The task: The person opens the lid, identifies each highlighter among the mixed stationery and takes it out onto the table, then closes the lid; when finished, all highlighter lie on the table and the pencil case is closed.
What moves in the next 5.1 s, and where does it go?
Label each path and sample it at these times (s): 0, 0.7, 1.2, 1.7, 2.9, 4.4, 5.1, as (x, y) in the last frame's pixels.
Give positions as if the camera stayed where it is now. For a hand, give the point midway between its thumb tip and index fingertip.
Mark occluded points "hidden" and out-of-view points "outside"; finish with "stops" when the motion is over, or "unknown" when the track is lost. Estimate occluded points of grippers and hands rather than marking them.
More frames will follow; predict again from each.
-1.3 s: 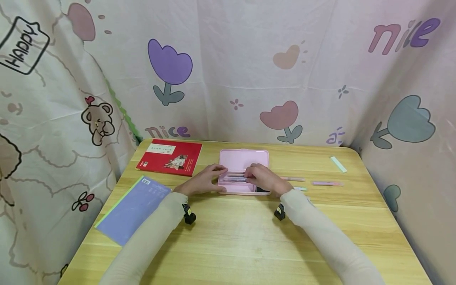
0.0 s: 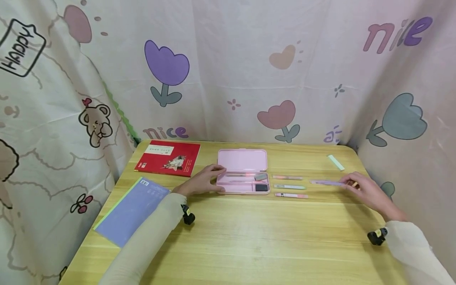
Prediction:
peach-pink highlighter pen: (240, 174) (240, 174) (240, 174) (240, 174) (240, 174) (240, 177) (289, 170)
right hand: (339, 186) (338, 193) (338, 193) (338, 193) (263, 172) (247, 176) (296, 171)

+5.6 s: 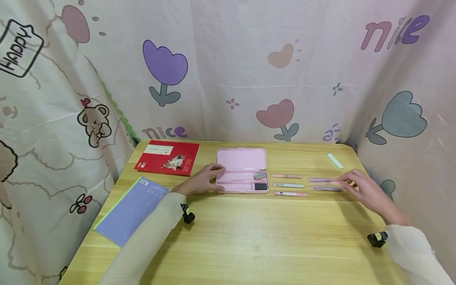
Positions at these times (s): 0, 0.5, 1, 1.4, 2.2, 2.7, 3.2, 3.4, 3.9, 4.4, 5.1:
peach-pink highlighter pen: (330, 184) (329, 199) stops
right hand: (337, 186) (342, 201) (340, 202) (339, 202) (339, 197) (308, 174) (268, 170) (260, 170) (255, 168) (261, 164) (261, 175)

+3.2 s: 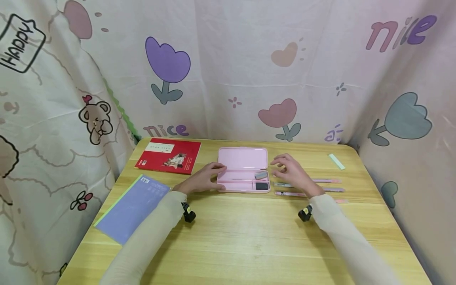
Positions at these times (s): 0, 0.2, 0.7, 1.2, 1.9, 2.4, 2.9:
right hand: (269, 170) (262, 170) (257, 167) (263, 163) (263, 175) (255, 182) (254, 184)

